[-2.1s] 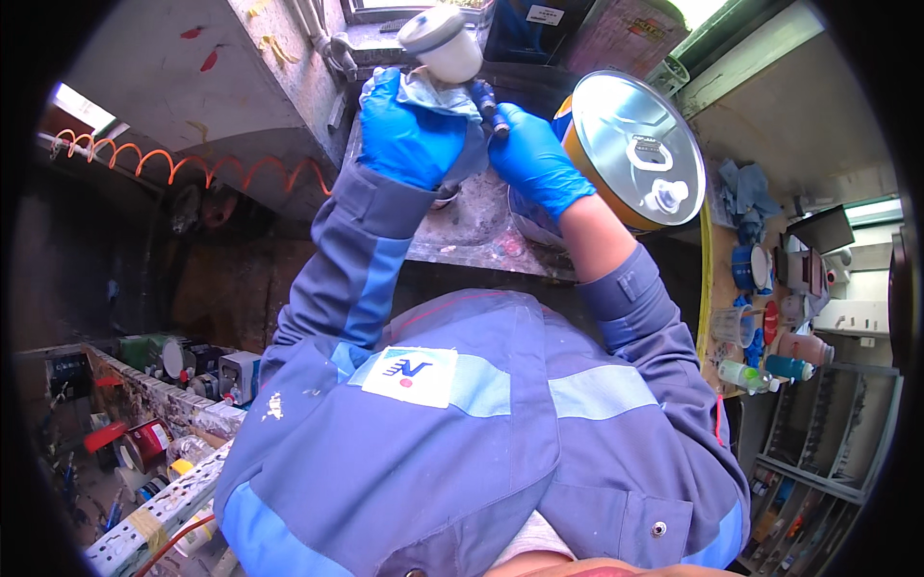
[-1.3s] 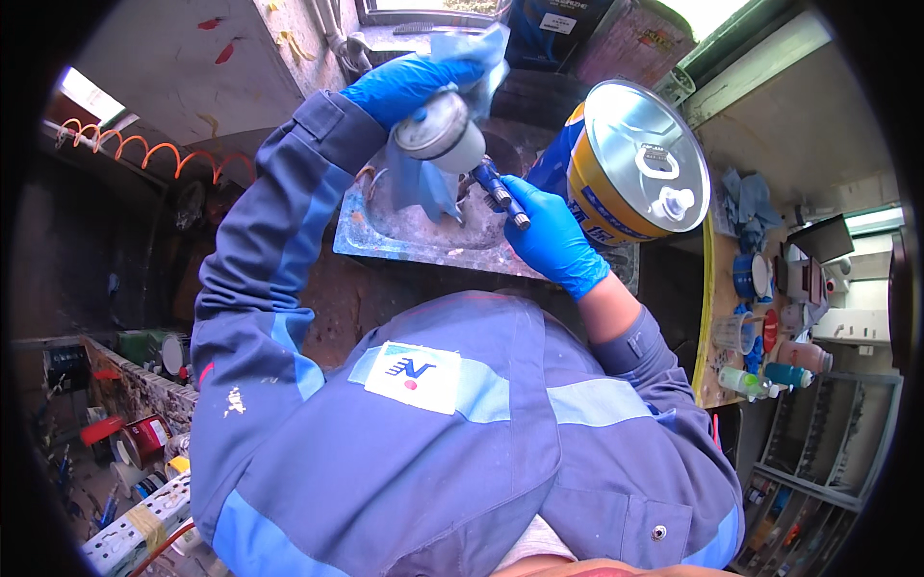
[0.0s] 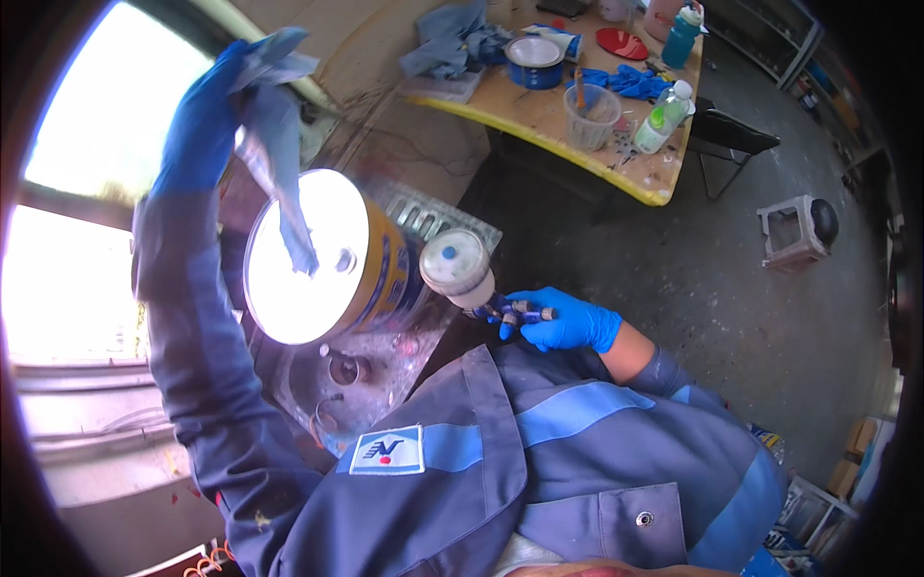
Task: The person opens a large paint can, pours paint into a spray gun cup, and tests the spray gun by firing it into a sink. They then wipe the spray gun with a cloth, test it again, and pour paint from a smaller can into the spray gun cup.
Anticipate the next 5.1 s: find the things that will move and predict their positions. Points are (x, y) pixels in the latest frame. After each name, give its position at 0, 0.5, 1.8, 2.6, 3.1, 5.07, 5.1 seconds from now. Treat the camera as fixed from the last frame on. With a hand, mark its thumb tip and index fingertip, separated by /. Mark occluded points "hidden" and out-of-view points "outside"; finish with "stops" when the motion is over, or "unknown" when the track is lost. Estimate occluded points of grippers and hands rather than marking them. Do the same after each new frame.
spray gun with white cup: (488, 303) (583, 236) (334, 434) (215, 271) (212, 101) (232, 342) (254, 366)
round spray gun cup lid: (453, 260) (564, 206) (287, 481) (390, 474) (411, 487) (317, 532) (306, 539)
light blue wiping cloth: (274, 123) (488, 1) hidden hidden hidden hidden hidden
left hand: (237, 53)/(267, 37) (473, 2)/outside (303, 471)/(251, 460) (388, 474)/(382, 474) (409, 484)/(401, 495) (319, 551)/(299, 524) (310, 557)/(285, 533)
right hand: (530, 336)/(500, 320) (603, 260)/(585, 242) (374, 425)/(350, 433) (295, 278)/(280, 283) (219, 84)/(223, 79) (264, 345)/(245, 341) (287, 380)/(264, 372)

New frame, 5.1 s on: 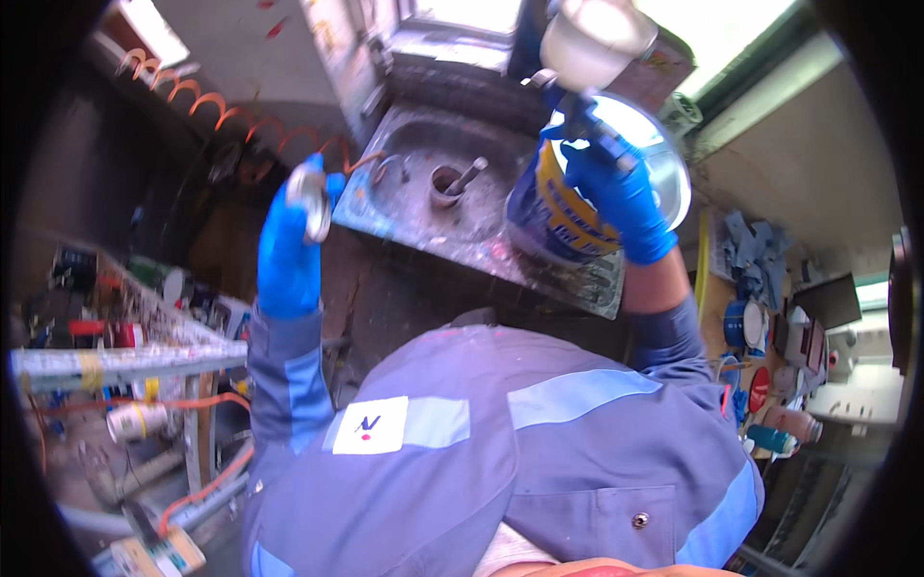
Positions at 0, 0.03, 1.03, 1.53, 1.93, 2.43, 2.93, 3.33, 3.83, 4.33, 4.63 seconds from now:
spray gun with white cup: (577, 98) (552, 122) (300, 289) (87, 152) hidden hidden hidden hidden hidden hidden hidden
round spray gun cup lid: (310, 202) (304, 191) (224, 307) hidden hidden hidden hidden hidden hidden hidden hidden
left hand: (287, 212)/(309, 174) (285, 204)/(296, 157) (258, 329)/(209, 265) (172, 345)/(161, 337) (197, 470)/(205, 465) (272, 544)/(282, 526) (203, 431)/(215, 420) (292, 204)/(300, 174) (558, 6)/outside outside (644, 8)/(608, 8)
right hand: (583, 138)/(573, 112) (545, 162)/(539, 129) (320, 306)/(297, 285) (139, 167)/(101, 156) unknown

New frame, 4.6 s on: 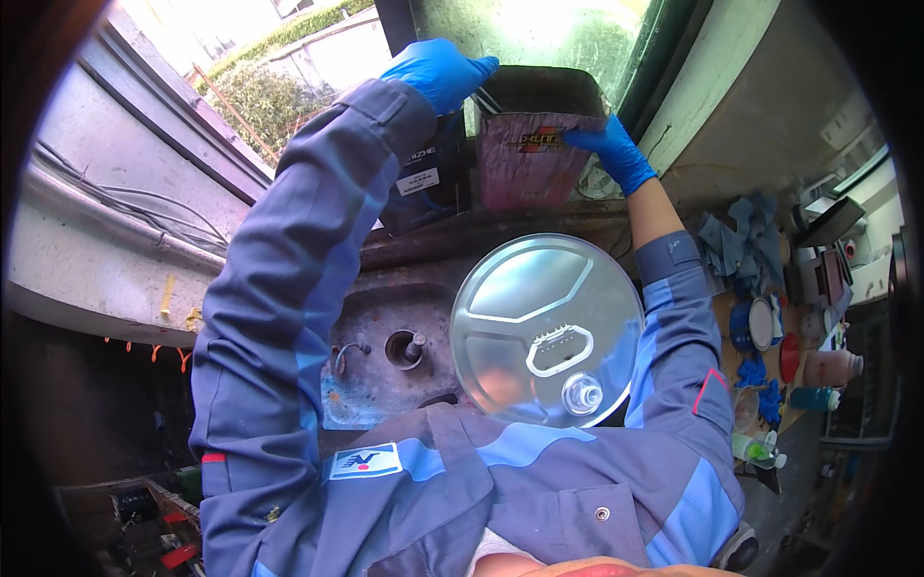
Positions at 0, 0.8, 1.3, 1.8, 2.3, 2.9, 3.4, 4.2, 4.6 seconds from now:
black open-top rectangular tin: (426, 173) (426, 173) (426, 173) (426, 173) (426, 173) (426, 173) (426, 173) (407, 154) (338, 234)
flat metal stirring sticks: (487, 101) (487, 101) (503, 87) (520, 101) (494, 71) (448, 74) (343, 111) (344, 120) (283, 276)
left hand: (494, 59)/(451, 85) (484, 84)/(469, 75) (523, 42)/(502, 40) (495, 96)/(490, 88) (414, 11)/(416, 13) (272, 65)/(282, 61) (162, 116)/(172, 95) (395, 176)/(357, 105) (353, 292)/(329, 257)
right hand: (564, 138)/(562, 101) (558, 139)/(568, 103) (556, 135)/(562, 97) (553, 134)/(566, 98) (557, 134)/(566, 99) (567, 131)/(569, 98) (571, 127)/(567, 103) (587, 124)/(581, 110) (586, 157)/(580, 135)

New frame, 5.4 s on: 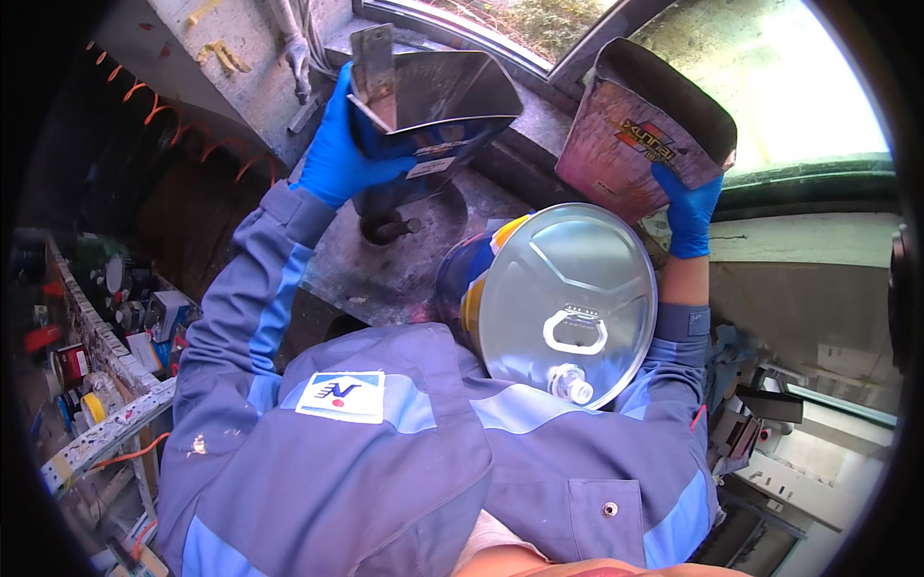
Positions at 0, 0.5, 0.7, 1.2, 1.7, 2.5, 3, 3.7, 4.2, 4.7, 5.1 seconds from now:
pink open-top rectangular tin: (644, 133) (603, 103) (590, 92) (574, 91) (560, 92) (546, 86) (541, 82) (531, 72) (524, 64) (510, 52) (504, 44)
black open-top rectangular tin: (430, 127) (403, 125) (397, 120) (382, 117) (388, 114) (384, 110) (379, 108) stops
flat metal stirring sticks: (375, 75) (373, 70) (371, 68) (357, 76) stops
left hand: (408, 159)/(353, 64) (403, 149)/(340, 60) (394, 146)/(334, 60) (381, 146)/(322, 67) (388, 146)/(327, 68) (389, 150)/(321, 76) stops
right hand: (654, 165)/(695, 131) (617, 139)/(666, 61) (609, 128)/(658, 43) (595, 122)/(636, 31) (581, 117)/(618, 17) (573, 111)/(605, 6) (575, 106)/(599, 1) unknown

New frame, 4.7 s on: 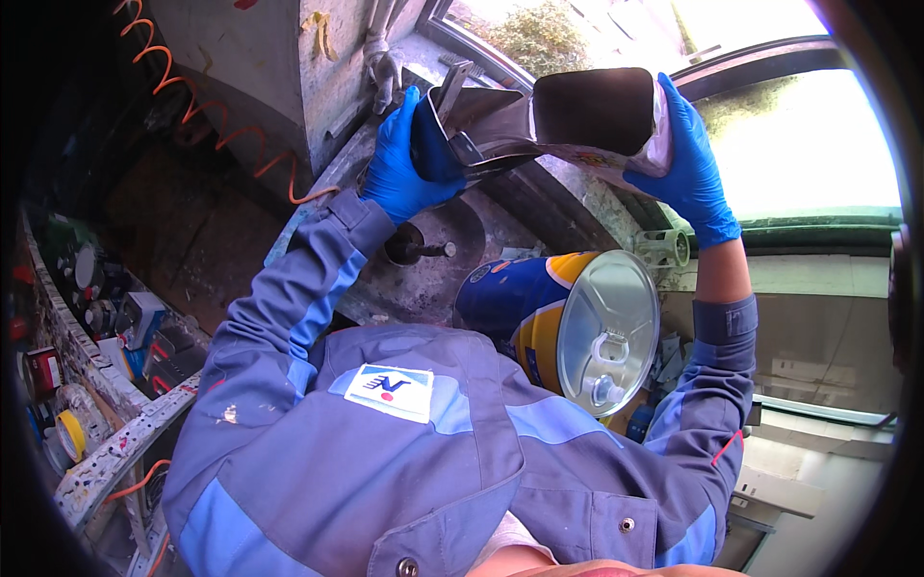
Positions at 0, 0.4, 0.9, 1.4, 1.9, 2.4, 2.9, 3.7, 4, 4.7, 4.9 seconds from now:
pink open-top rectangular tin: (601, 124) (602, 117) (602, 117) (607, 115) (645, 129) (748, 238) (709, 440) (656, 473) (636, 477) (518, 553) (504, 557)
black open-top rectangular tin: (471, 136) (474, 135) (480, 136) (484, 138) (497, 137) (612, 139) (666, 176) (636, 165) (628, 146) (643, 144) (642, 160)
flat metal stirring sticks: (452, 105) (454, 104) (460, 105) (462, 103) (474, 89) (594, 63) (654, 120) (632, 82) (636, 85) (644, 91) (647, 93)
left hand: (460, 179)/(414, 90) (462, 181)/(413, 88) (462, 180)/(418, 90) (464, 180)/(419, 90) (479, 175)/(429, 75) (583, 150)/(564, 52) (644, 179)/(655, 121) (616, 135)/(627, 112) (603, 128)/(609, 114) (592, 150)/(613, 113) (596, 170)/(608, 130)
right hand: (630, 162)/(663, 77) (636, 156)/(665, 75) (636, 150)/(660, 74) (639, 151)/(665, 69) (665, 167)/(723, 94) (744, 264)/(782, 255) (711, 464)/(731, 477) (636, 480)/(658, 501) (608, 482)/(637, 511) (495, 545)/outside (492, 562)/outside

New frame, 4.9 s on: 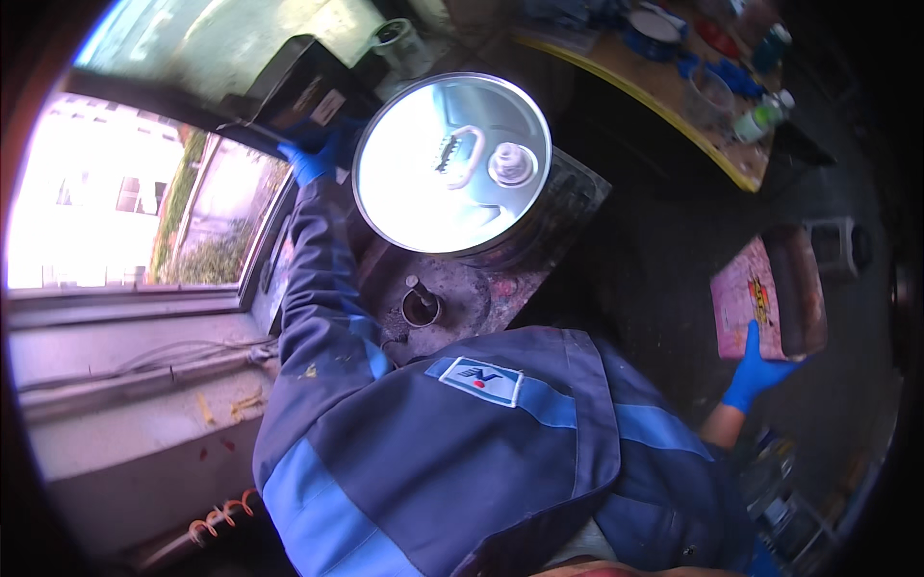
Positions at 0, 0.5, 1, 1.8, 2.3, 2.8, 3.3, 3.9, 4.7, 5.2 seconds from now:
pink open-top rectangular tin: (765, 296) (781, 302) (778, 317) (800, 354) (821, 387) (821, 402) (823, 417) hidden hidden hidden
black open-top rectangular tin: (306, 101) (316, 94) (327, 84) (378, 97) stops
flat metal stirring sticks: (243, 118) (247, 107) (249, 95) hidden hidden hidden hidden hidden hidden hidden
left hand: (333, 136)/(294, 132) (349, 145)/(304, 155) (354, 136)/(325, 136) (694, 280)/(710, 242) (793, 362)/(813, 350) (823, 397)/(836, 388) (826, 414)/(836, 399) (777, 406)/(777, 394) (770, 405)/(770, 404) (648, 407)/(657, 401)
right hand: (763, 316)/(817, 336) (782, 322)/(831, 342) (777, 336)/(829, 357) (772, 375)/(817, 396) (804, 417)/(827, 440) (800, 440)/(797, 447) (765, 447)/(757, 453) (768, 466)/(763, 472) (660, 337)/(661, 331) (672, 255)/(679, 250)

